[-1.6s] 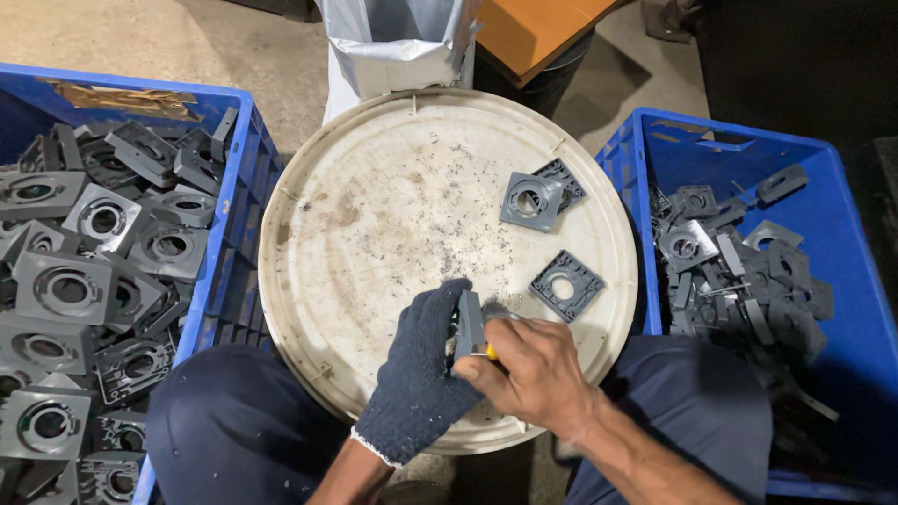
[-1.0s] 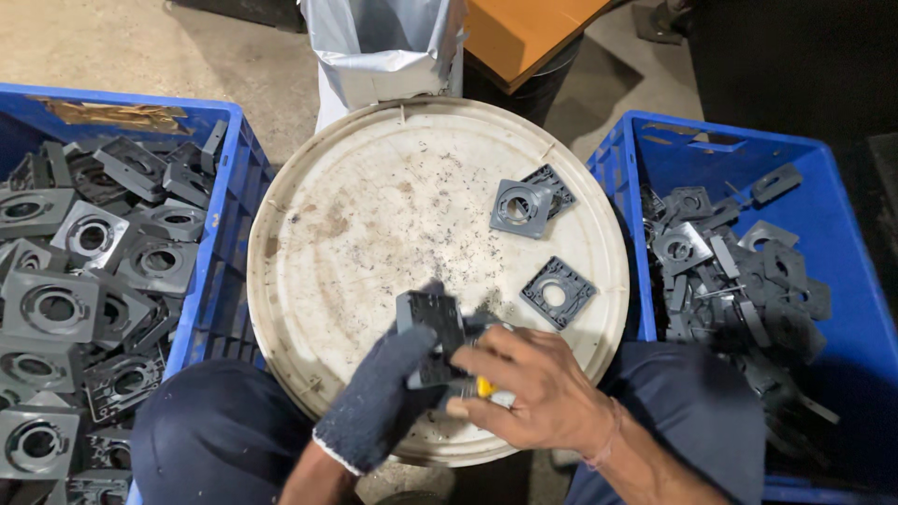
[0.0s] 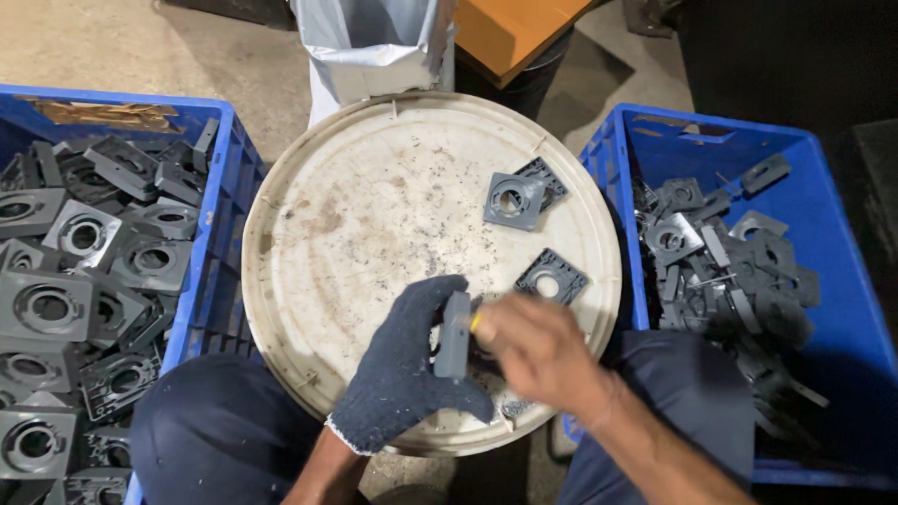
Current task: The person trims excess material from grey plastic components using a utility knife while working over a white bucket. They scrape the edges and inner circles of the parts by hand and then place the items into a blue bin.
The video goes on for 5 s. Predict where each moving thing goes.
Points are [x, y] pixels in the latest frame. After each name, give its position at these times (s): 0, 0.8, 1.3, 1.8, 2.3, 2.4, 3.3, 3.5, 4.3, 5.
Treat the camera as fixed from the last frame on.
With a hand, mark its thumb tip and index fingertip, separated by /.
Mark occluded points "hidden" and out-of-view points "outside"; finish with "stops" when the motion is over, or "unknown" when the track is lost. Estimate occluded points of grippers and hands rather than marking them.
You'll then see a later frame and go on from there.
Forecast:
yellow utility knife: [477, 323] [469, 375] [523, 363] [483, 327] [493, 331] [531, 294] [527, 315] [517, 321] [483, 330] [512, 336]
grey square plastic part: [453, 335] [442, 339] [451, 320] [438, 332] [420, 317] [271, 260] hidden hidden hidden hidden
grey square plastic part: [488, 338] [488, 338] [488, 338] [488, 338] [488, 338] [488, 338] [468, 324] [459, 329] [464, 337] [466, 326]
left hand: [489, 411]/[453, 285] [485, 421]/[446, 281] [426, 304]/[417, 267] [420, 308]/[420, 275] [369, 292]/[367, 261] [246, 285]/[255, 240] [497, 360]/[509, 327] [497, 363]/[460, 281] [478, 374]/[454, 293] [479, 381]/[425, 283]
right hand: [493, 330]/[482, 327] [481, 372]/[471, 368] [494, 302]/[484, 321] [459, 380]/[490, 318] [471, 340]/[502, 331] [497, 306]/[520, 308] [496, 321]/[502, 320] [494, 321]/[499, 296] [450, 381]/[493, 332] [470, 350]/[488, 346]

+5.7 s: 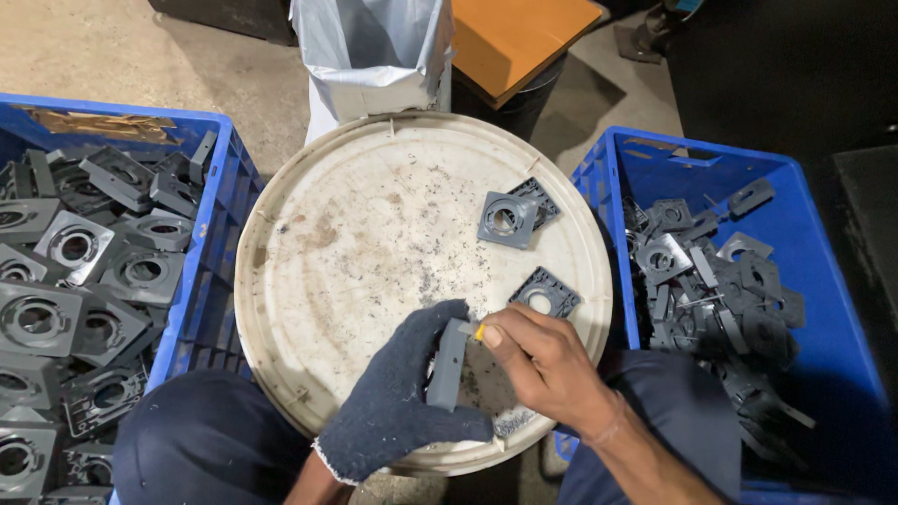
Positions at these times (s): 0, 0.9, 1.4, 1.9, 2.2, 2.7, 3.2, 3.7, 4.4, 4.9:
yellow utility knife: [481, 332] [488, 334] [528, 348] [491, 328] [478, 350] [546, 292] [536, 301] [498, 333] [478, 362] [493, 336]
grey square plastic part: [449, 365] [448, 373] [484, 352] [428, 351] [438, 360] [176, 271] hidden hidden hidden hidden
grey square plastic part: [543, 299] [543, 299] [543, 299] [543, 299] [543, 299] [532, 285] [516, 304] [442, 344] [445, 356] [479, 410]
left hand: [485, 431]/[455, 309] [486, 460]/[465, 315] [496, 405]/[460, 294] [406, 321]/[410, 295] [417, 326]/[418, 299] [120, 325]/[175, 259] [478, 387]/[421, 284] [474, 389]/[438, 285] [480, 411]/[441, 298] [462, 373]/[476, 356]
right hand: [491, 336]/[487, 334] [495, 340]/[488, 337] [505, 355]/[501, 361] [494, 350]/[492, 325] [449, 413]/[485, 341] [511, 308]/[541, 307] [521, 323]/[529, 322] [485, 345]/[485, 312] [449, 384]/[489, 370] [473, 341]/[492, 335]

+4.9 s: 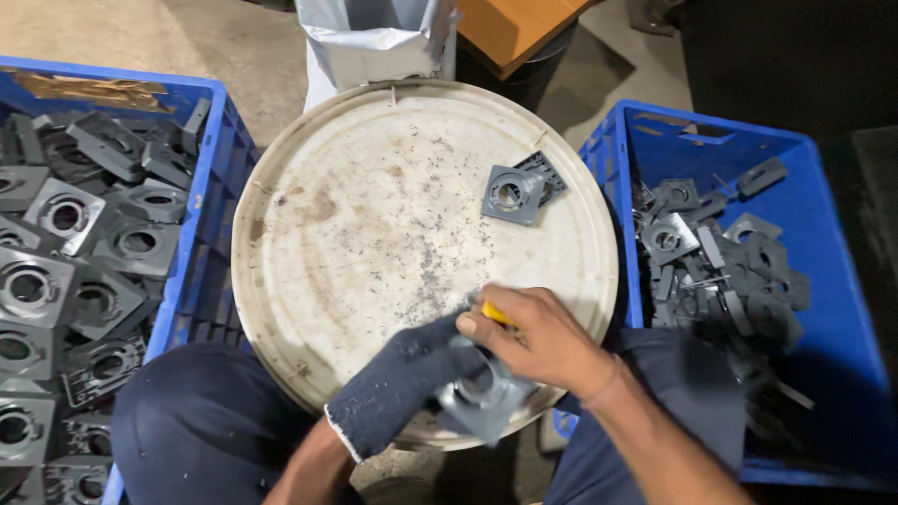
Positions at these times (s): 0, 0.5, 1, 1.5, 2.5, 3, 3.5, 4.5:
yellow utility knife: [495, 313] [476, 318] [481, 331] [476, 321] [501, 313] [483, 301] [470, 331] [468, 360]
grey square plastic part: [481, 386] [433, 319] [437, 335] [432, 326] [456, 322] [450, 337] [443, 340] [431, 334]
left hand: [464, 349]/[478, 332] [412, 302]/[404, 275] [419, 313]/[410, 285] [409, 308]/[408, 285] [489, 370]/[441, 272] [486, 402]/[461, 285] [480, 407]/[452, 284] [470, 423]/[447, 275]
right hand: [475, 318]/[494, 312] [450, 362]/[486, 311] [455, 356]/[491, 327] [444, 371]/[487, 310] [485, 315]/[479, 326] [488, 305]/[480, 306] [477, 338]/[475, 322] [477, 359]/[468, 348]

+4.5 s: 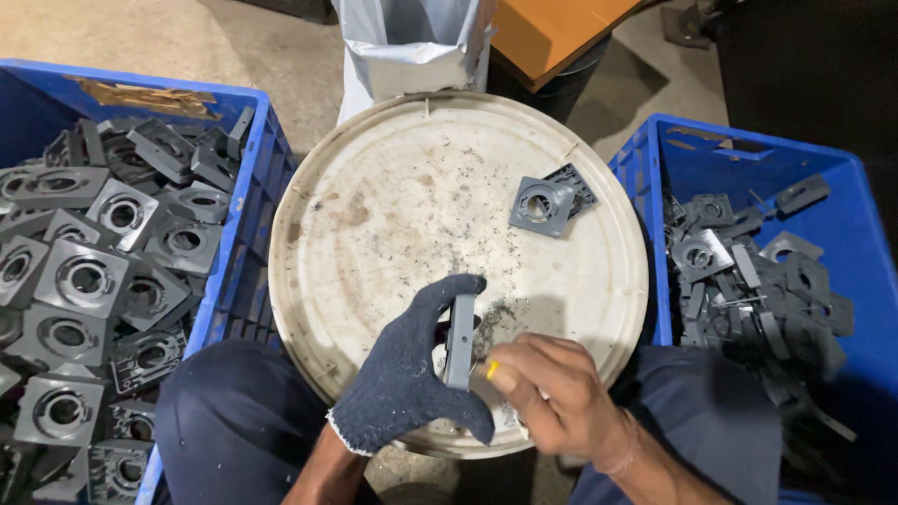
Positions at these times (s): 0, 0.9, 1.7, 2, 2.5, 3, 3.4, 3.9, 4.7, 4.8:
yellow utility knife: [492, 370] [489, 340] [568, 188] [559, 210] [541, 320] [517, 342] [523, 305] [498, 308] [486, 323] [467, 369]
grey square plastic part: [542, 206] [542, 206] [542, 212] [532, 236] [485, 327] [468, 335] [472, 334] [460, 328] [462, 325] [449, 318]
left hand: [493, 434]/[474, 284] [491, 419]/[467, 289] [333, 276]/[321, 235] [484, 340]/[433, 258] [510, 385]/[464, 274] [501, 383]/[451, 262] [502, 383]/[472, 292] [497, 395]/[463, 278] [487, 401]/[460, 271] [480, 395]/[453, 267]
right hand: [501, 369]/[492, 358] [501, 358]/[490, 346] [547, 204]/[564, 177] [532, 236]/[559, 221] [509, 319]/[498, 328] [471, 361]/[485, 343] [493, 296]/[504, 327] [507, 312]/[500, 304] [503, 337]/[487, 330] [492, 364]/[481, 354]

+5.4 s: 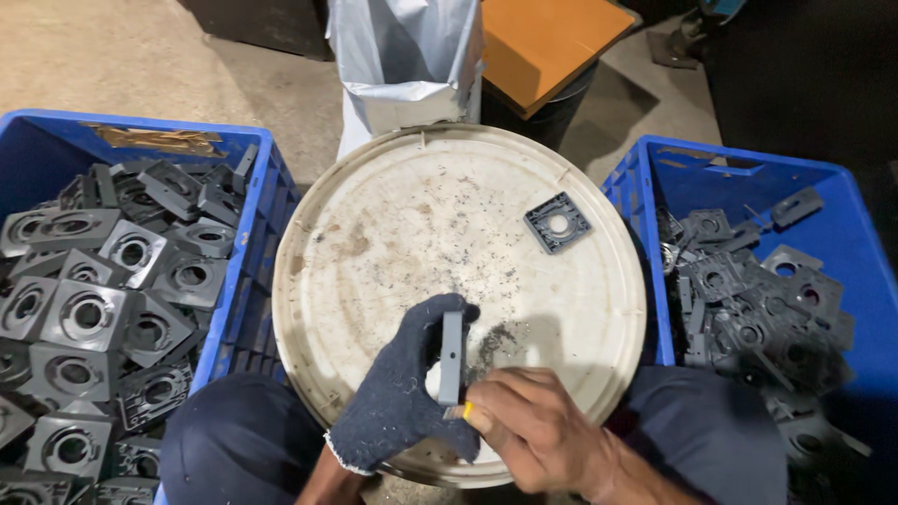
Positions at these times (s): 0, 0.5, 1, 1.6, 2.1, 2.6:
yellow utility knife: [467, 411] [518, 337] [495, 337] [486, 368] [517, 329] [487, 330]
grey square plastic part: [450, 359] [469, 348] [465, 352] [458, 349] [491, 397] [444, 332]
left hand: [483, 439]/[460, 301] [490, 392]/[444, 287] [491, 398]/[466, 312] [485, 399]/[454, 307] [466, 353]/[478, 329] [413, 318]/[416, 295]
right hand: [483, 404]/[473, 397] [480, 354]/[496, 373] [487, 358]/[492, 333] [454, 384]/[497, 371] [492, 330]/[497, 326] [457, 377]/[496, 328]

